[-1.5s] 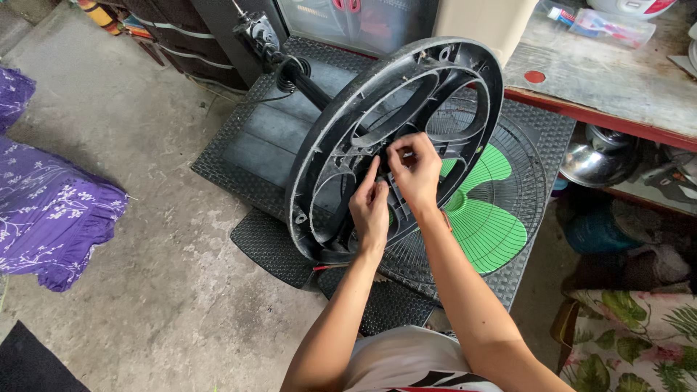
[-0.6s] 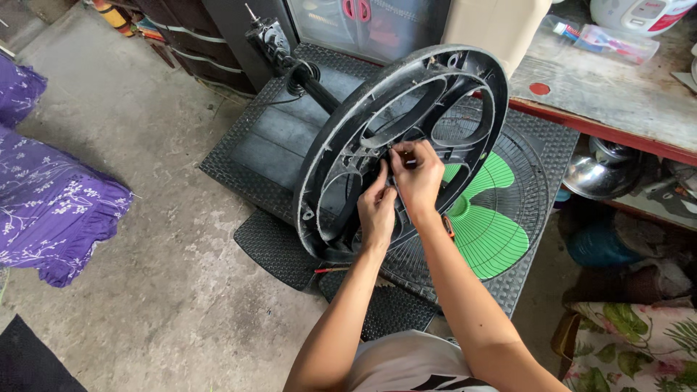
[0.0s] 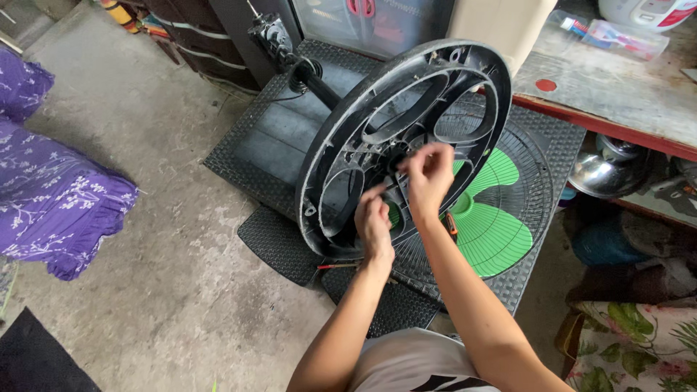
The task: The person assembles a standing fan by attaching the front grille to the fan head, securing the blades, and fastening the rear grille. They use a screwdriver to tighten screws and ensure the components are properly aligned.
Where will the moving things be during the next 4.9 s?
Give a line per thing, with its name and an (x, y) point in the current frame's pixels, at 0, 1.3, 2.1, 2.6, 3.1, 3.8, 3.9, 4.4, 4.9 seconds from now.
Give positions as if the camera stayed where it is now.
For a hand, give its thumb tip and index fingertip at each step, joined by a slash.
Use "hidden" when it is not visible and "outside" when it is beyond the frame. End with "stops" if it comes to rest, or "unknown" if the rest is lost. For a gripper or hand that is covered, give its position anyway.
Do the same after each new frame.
black fan stand with round base and motor: (383, 147) (376, 147) (338, 97) (330, 128) (346, 120) (368, 132) (360, 130) (376, 143) (393, 152)
left hand: (378, 201)/(385, 190) (367, 210)/(381, 208) (308, 118)/(338, 131) (330, 115)/(341, 125) (352, 114)/(357, 122) (360, 118)/(363, 132) (360, 119)/(363, 135) (354, 121)/(345, 147) (245, 118)/(258, 136)
right hand: (415, 152)/(421, 153) (415, 167)/(415, 164) (360, 195)/(361, 191) (332, 219)/(331, 209) (358, 213)/(355, 210) (376, 167)/(369, 163) (357, 145)/(353, 144) (300, 118)/(299, 127) (379, 131)/(390, 146)

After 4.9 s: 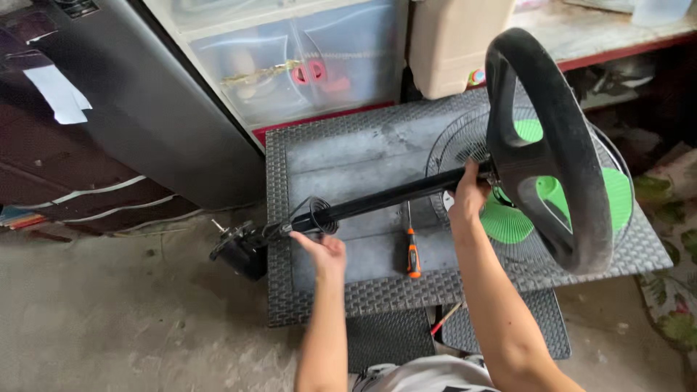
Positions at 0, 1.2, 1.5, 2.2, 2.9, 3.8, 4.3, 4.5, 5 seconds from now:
black fan stand with round base and motor: (479, 172) (546, 168) (543, 175) (538, 165) (538, 165) (538, 165) (538, 165) (538, 165) (554, 162)
small orange and black screwdriver: hidden hidden hidden hidden hidden outside outside outside (689, 148)
left hand: (291, 235)/(320, 242) (346, 161)/(353, 172) (342, 170)/(350, 186) (425, 239)/(436, 235) (430, 270)/(431, 257) outside (606, 188)/(613, 181) (592, 174)/(591, 171) (613, 157)/(594, 148)
right hand: (470, 162)/(474, 169) (534, 158)/(524, 167) (523, 159)/(512, 169) (448, 242)/(448, 233) (517, 213)/(525, 194) outside outside outside (679, 151)/(683, 140)

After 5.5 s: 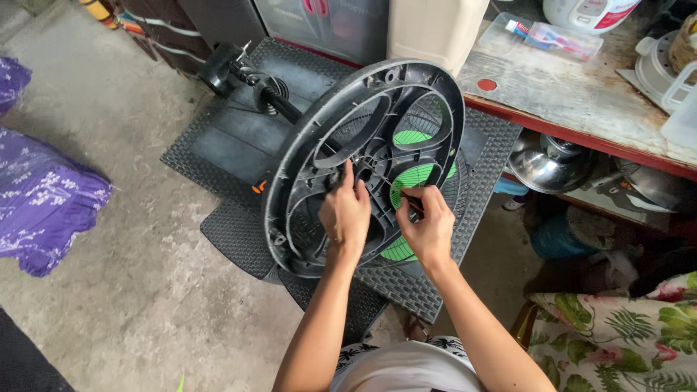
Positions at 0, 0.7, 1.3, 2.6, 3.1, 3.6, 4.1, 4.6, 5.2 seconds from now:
small orange and black screwdriver: (412, 201) (406, 210) (407, 209) (406, 194) (412, 218) (380, 277) (269, 298) (284, 219) (270, 174)
small metal screw: hidden hidden hidden hidden hidden (348, 251) (264, 254) (247, 199) (268, 161)
left hand: (359, 182)/(347, 161) (370, 192)/(353, 161) (371, 193)/(353, 162) (366, 202)/(361, 196) (369, 213)/(373, 202) (349, 260)/(352, 250) (259, 258)/(263, 250) (242, 196)/(248, 194) (264, 164)/(268, 159)
right hand: (403, 200)/(408, 192) (397, 204)/(402, 196) (397, 202)/(401, 196) (402, 193)/(402, 187) (430, 223)/(425, 218) (405, 278)/(398, 273) (292, 299)/(286, 297) (291, 233)/(298, 211) (327, 185)/(333, 180)

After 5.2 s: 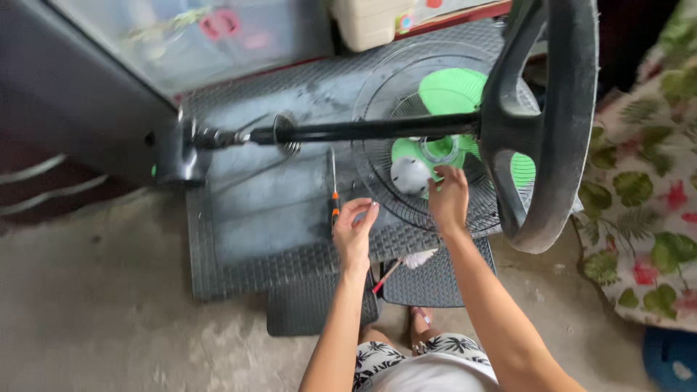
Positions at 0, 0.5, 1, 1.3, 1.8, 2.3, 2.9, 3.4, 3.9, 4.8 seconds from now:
small orange and black screwdriver: (377, 229) (345, 220) stops
small metal screw: (375, 203) (390, 182) (396, 187) (397, 191) (393, 197) (397, 196) (394, 200) (403, 182) (438, 193) (448, 156)
small metal nut: hidden hidden (399, 189) (399, 191) (399, 194) (399, 197) (398, 201) (425, 202) (442, 193) (465, 180)
left hand: (376, 208)/(369, 201) (388, 191)/(388, 179) (392, 192)/(393, 179) (392, 200)/(395, 189) (394, 203)/(397, 192) (394, 203)/(396, 191) (392, 200)/(396, 192) (404, 184)/(405, 179) (432, 190)/(441, 195) (444, 164)/(451, 153)
right hand: (431, 180)/(435, 170) (427, 171)/(431, 164) (399, 197)/(405, 188) (398, 200)/(403, 193) (391, 206)/(394, 194) (399, 205)/(405, 199) (404, 204)/(406, 202) (422, 206)/(432, 207) (444, 200)/(450, 192) (465, 185)/(467, 176)

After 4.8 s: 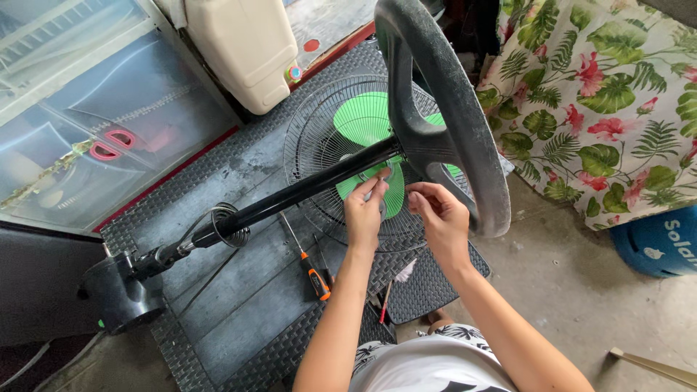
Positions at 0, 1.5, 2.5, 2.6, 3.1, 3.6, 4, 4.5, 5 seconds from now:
small metal screw: (386, 174) (390, 131) (387, 133) (388, 133) hidden hidden hidden hidden hidden
small metal nut: (409, 189) (497, 181) (509, 177) (510, 175) (513, 174) (519, 177) (524, 169) (520, 165) (515, 163)
left hand: (386, 182)/(387, 170) (388, 133)/(385, 136) (386, 134)/(383, 134) (385, 134)/(383, 135) (387, 140)/(386, 139) (389, 136)/(388, 136) (391, 136)/(391, 133) stops
right hand: (412, 194)/(409, 185) (498, 184)/(512, 193) (517, 177)/(532, 178) (516, 177)/(531, 178) (518, 179)/(530, 178) (519, 181)/(532, 182) (523, 174)/(535, 174) (521, 170)/(530, 172) (522, 168)/(528, 163)

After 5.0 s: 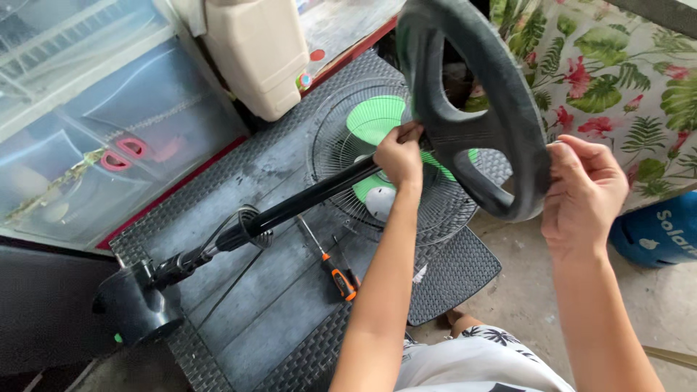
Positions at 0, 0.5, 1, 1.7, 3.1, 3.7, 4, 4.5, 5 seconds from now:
black fan stand with round base and motor: (425, 138) (410, 137) (423, 138) (429, 130) (429, 123) (441, 119) (440, 115) (443, 116) (447, 127)
small metal nut: (553, 143) (523, 102) (476, 113) (469, 95) hidden hidden hidden hidden hidden
left hand: (419, 126)/(416, 122) (418, 122)/(413, 113) (445, 140)/(434, 131) (460, 107)/(456, 109) (589, 80)/(582, 81) (602, 81)/(586, 86) (535, 126)/(526, 124) (447, 151)/(441, 151) (430, 181)/(426, 170)
right hand: (560, 147)/(567, 141) (533, 105)/(528, 101) (482, 117)/(484, 115) (470, 99)/(474, 92) (488, 102)/(477, 84) (498, 95)/(492, 77) (498, 92)/(490, 75) (509, 108)/(493, 96) (599, 176)/(591, 179)

